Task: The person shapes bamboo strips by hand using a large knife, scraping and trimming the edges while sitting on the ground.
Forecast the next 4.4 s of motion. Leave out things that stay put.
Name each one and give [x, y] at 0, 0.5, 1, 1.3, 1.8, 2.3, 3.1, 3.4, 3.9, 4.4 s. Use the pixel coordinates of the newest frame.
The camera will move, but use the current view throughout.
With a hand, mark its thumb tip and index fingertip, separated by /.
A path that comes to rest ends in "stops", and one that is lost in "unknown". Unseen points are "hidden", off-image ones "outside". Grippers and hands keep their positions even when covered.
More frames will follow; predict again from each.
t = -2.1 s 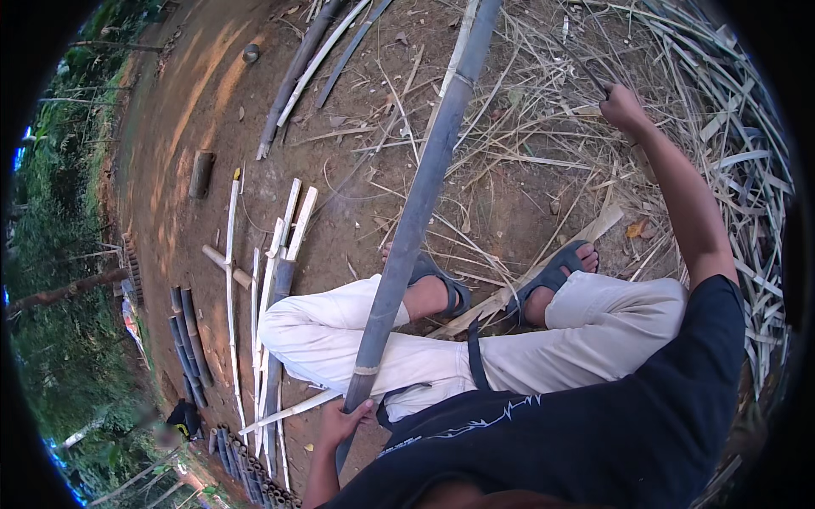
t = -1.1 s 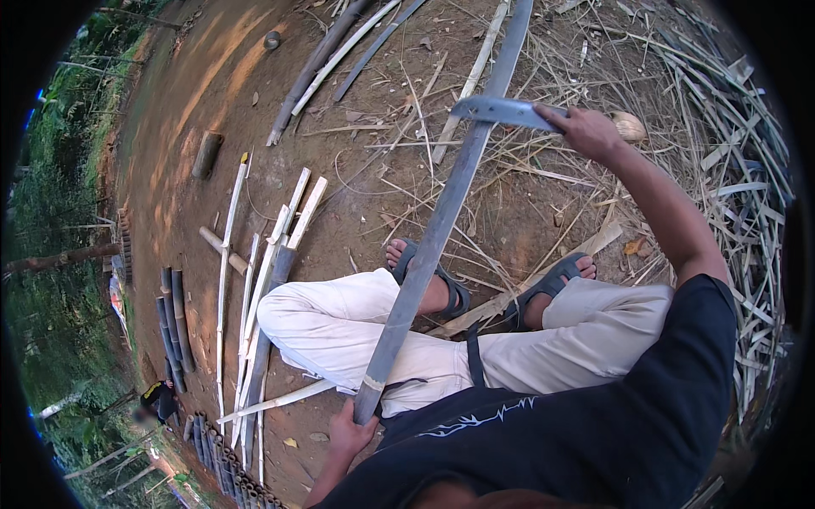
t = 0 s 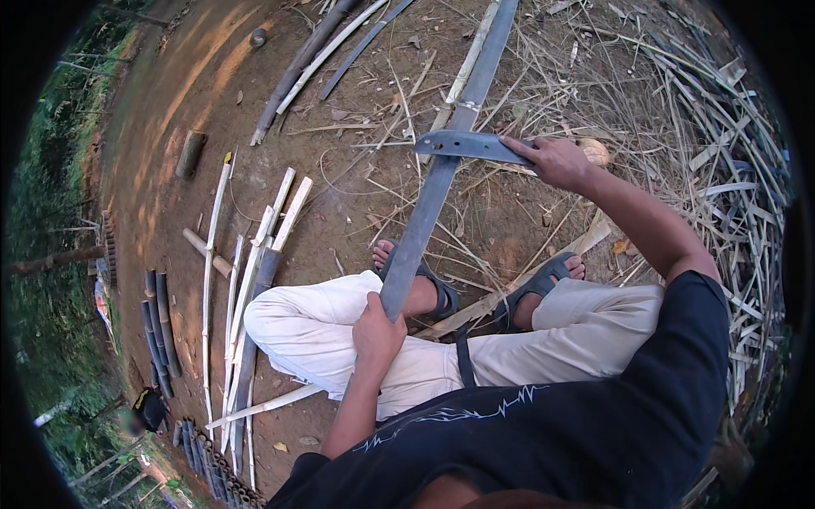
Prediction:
large knife with wooden handle: [494, 149] [526, 111] [513, 125] [508, 119] [499, 128] [492, 132] [534, 92] [512, 124] [507, 137] [506, 144]
right hand: [526, 159]/[502, 137] [549, 134]/[531, 110] [546, 144]/[524, 119] [538, 133]/[515, 111] [539, 132]/[517, 115] [533, 136]/[512, 121] [562, 115]/[549, 93] [540, 140]/[526, 118] [543, 146]/[525, 122] [544, 150]/[526, 128]

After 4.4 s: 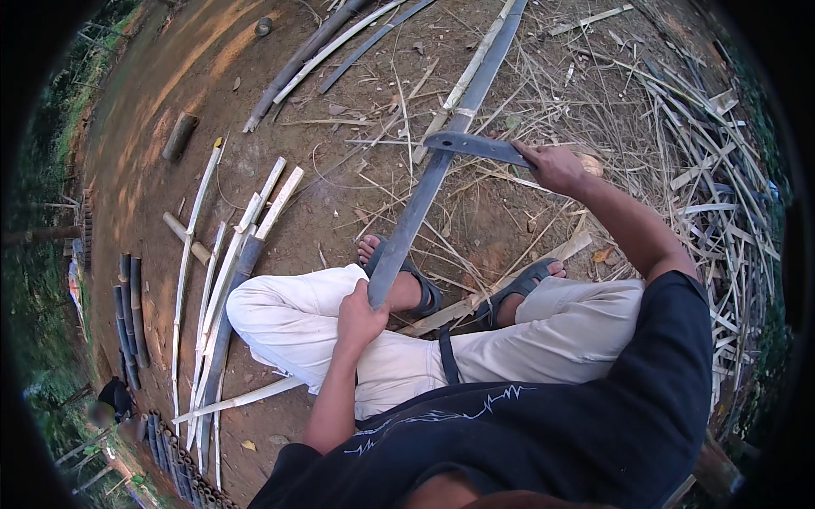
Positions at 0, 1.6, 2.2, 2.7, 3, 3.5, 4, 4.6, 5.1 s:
large knife with wooden handle: [499, 150] [576, 161] [616, 172] [541, 153] [451, 251] [484, 241] [483, 232] [522, 145] [491, 196]
long bamboo strip, dark outside and pale inside: [413, 216] [393, 213] [425, 235] [441, 254] [425, 268] [435, 262] [433, 261] [443, 254] [440, 268]
left hand: [386, 304]/[369, 295] [339, 369]/[310, 361] [434, 264]/[402, 235] [446, 285]/[446, 270] [430, 281]/[428, 299] [430, 289]/[421, 317] [431, 284]/[423, 311] [431, 298]/[420, 321] [425, 315]/[419, 328]
right hand: [536, 158]/[520, 137] [593, 180]/[595, 182] [642, 203]/[649, 197] [578, 205]/[588, 186] [499, 265]/[474, 234] [533, 233]/[525, 210] [527, 212]/[519, 195] [546, 171]/[550, 165] [527, 222]/[527, 210]

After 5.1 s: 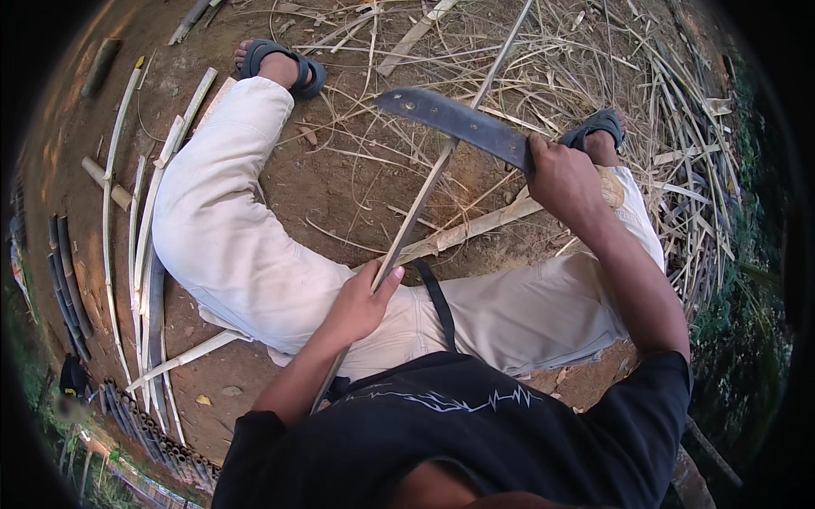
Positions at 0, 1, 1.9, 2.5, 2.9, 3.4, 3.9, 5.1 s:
large knife with wooden handle: [490, 135] [457, 193] [533, 64] [509, 44] [581, 39] [571, 65] [504, 134] [534, 89]
long bamboo strip, dark outside and pale inside: [415, 211] [413, 190] [415, 177] [410, 149] [415, 149] [417, 192] [397, 208] [403, 206]
left hand: [400, 271]/[388, 281] [367, 322]/[350, 349] [340, 362]/[322, 383] [337, 360]/[318, 374] [335, 352]/[328, 368] [420, 209]/[370, 161] [382, 270]/[362, 248] [387, 269]/[362, 244]
right hand: [530, 175]/[531, 160] [520, 162]/[515, 143] [564, 91]/[563, 83] [551, 60]/[548, 57] [599, 67]/[597, 67] [594, 106]/[592, 104] [551, 146]/[551, 136] [566, 111]/[564, 106]

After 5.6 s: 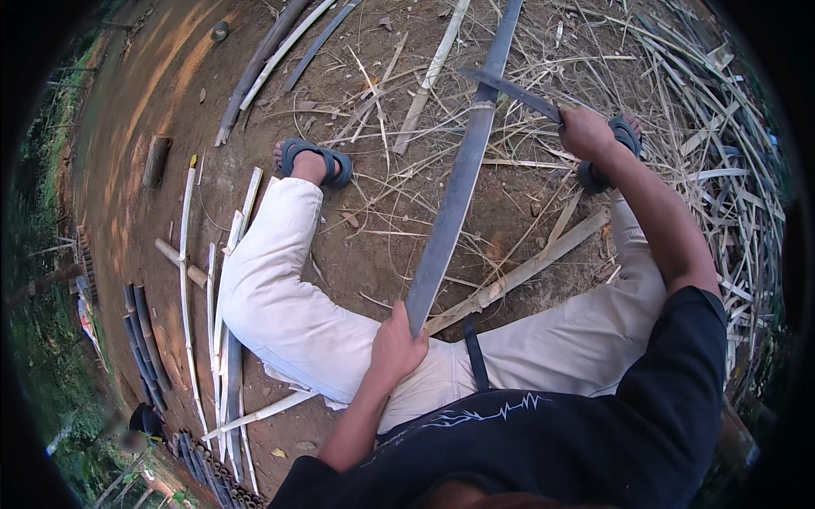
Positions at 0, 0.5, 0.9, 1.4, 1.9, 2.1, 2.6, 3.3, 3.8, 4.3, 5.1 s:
large knife with wooden handle: [535, 103] [519, 160] [540, 109] [523, 153] [467, 209] [454, 217] [460, 251] [494, 177] [466, 233] [502, 143] [538, 103]
long bamboo strip, dark outside and pale inside: [428, 274] [428, 279] [430, 276] [425, 277] [429, 267] [426, 254] [443, 230] [437, 242] [432, 229] [437, 243] [441, 236]
left hand: [422, 333]/[401, 312] [425, 330]/[403, 313] [427, 333]/[405, 314] [423, 329]/[409, 313] [425, 316]/[420, 304] [434, 279]/[435, 271] [432, 284]/[431, 308] [427, 291]/[425, 317] [417, 293]/[416, 320] [413, 317]/[412, 343] [395, 351]/[397, 376]
right hand: [566, 140]/[565, 133] [567, 147]/[555, 131] [572, 141]/[570, 134] [566, 145]/[560, 133] [522, 206]/[500, 174] [514, 216]/[494, 184] [500, 248]/[485, 219] [530, 200]/[528, 185] [515, 225]/[501, 198] [534, 162]/[534, 152] [561, 140]/[562, 135]

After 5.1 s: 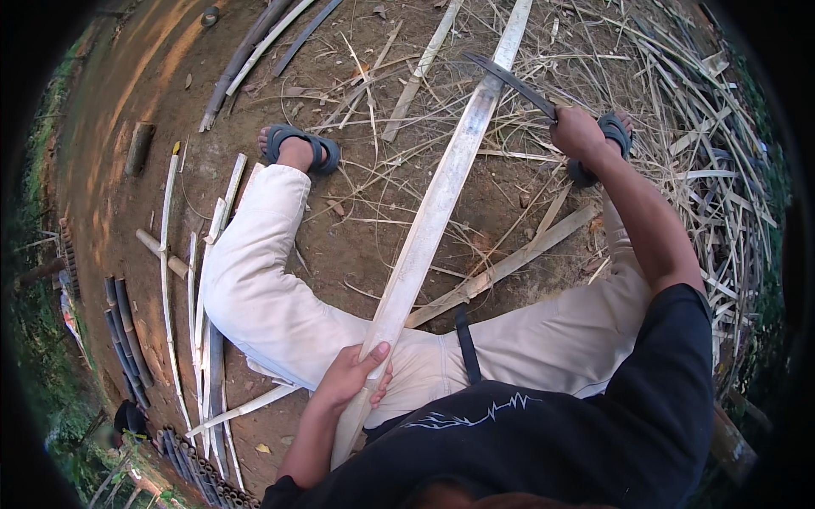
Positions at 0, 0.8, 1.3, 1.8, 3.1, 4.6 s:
large knife with wooden handle: [530, 94] [504, 142] [487, 129] [521, 111] [507, 101] [485, 153]
long bamboo strip, dark outside and pale inside: [430, 224] [423, 217] [420, 221] [434, 219] [419, 242] [406, 282]
left hand: [384, 343]/[386, 369] [377, 335]/[381, 362] [377, 332]/[381, 358] [377, 342]/[381, 367] [352, 414]/[356, 432] [407, 297]/[405, 316]
right hand: [551, 131]/[553, 127] [542, 139]/[540, 129] [529, 147]/[525, 135] [543, 139]/[536, 126] [538, 125]/[533, 117] [515, 173]/[514, 162]

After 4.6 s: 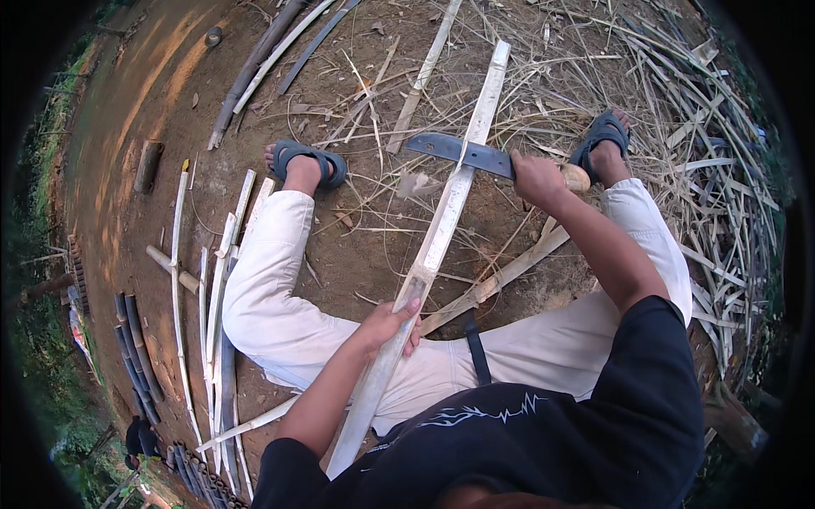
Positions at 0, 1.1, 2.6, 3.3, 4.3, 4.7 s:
large knife with wooden handle: [489, 159] [504, 124] [524, 119] [509, 99] [478, 162] [496, 171]
long bamboo strip, dark outside and pale inside: [416, 286] [433, 259] [436, 245] [434, 236] [416, 284] [414, 298]
left hand: [418, 300]/[416, 320] [447, 257]/[426, 250] [444, 258]/[423, 248] [437, 255]/[418, 245] [395, 347]/[373, 328] [400, 340]/[380, 325]
right hand: [519, 177]/[518, 166] [535, 137]/[530, 130] [551, 114]/[544, 104] [537, 107]/[534, 103] [516, 154]/[503, 134] [531, 170]/[523, 154]

